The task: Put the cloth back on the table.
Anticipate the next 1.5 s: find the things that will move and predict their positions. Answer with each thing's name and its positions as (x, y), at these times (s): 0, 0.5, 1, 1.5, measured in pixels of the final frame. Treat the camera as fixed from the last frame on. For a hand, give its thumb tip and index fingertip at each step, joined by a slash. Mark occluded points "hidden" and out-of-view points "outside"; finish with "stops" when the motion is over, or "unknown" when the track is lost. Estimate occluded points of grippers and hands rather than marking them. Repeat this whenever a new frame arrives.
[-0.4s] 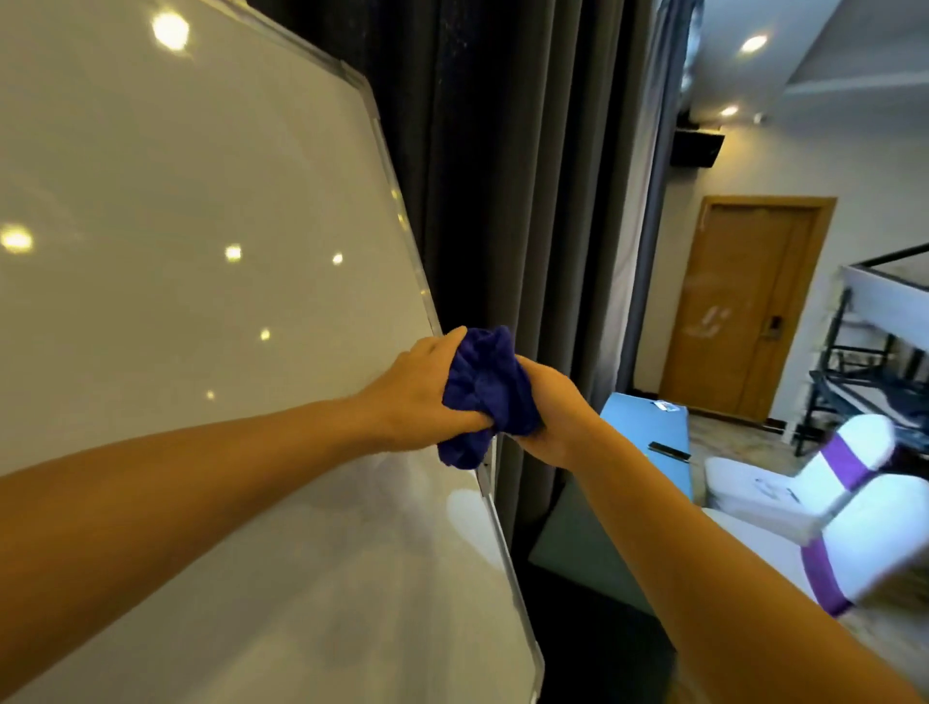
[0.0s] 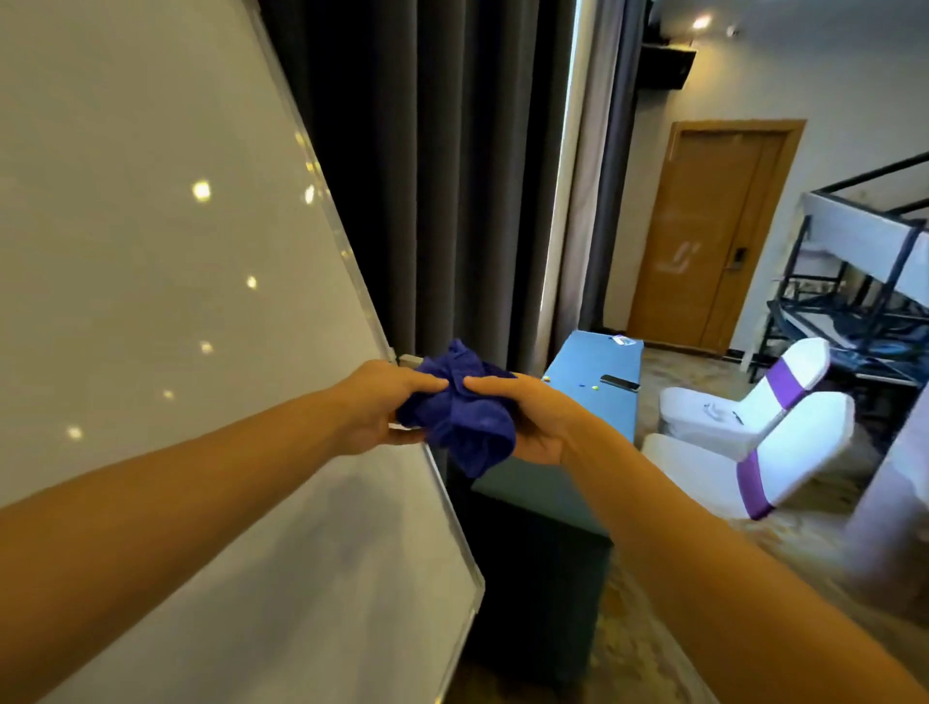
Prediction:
dark blue cloth: (462, 409) (663, 471) (662, 497) (620, 494)
left hand: (449, 383)/(447, 380) (649, 460)/(647, 440) (655, 485)/(646, 479) (614, 491)/(605, 491)
right hand: (458, 391)/(445, 385) (670, 458)/(649, 446) (661, 490)/(658, 480) (620, 484)/(611, 479)

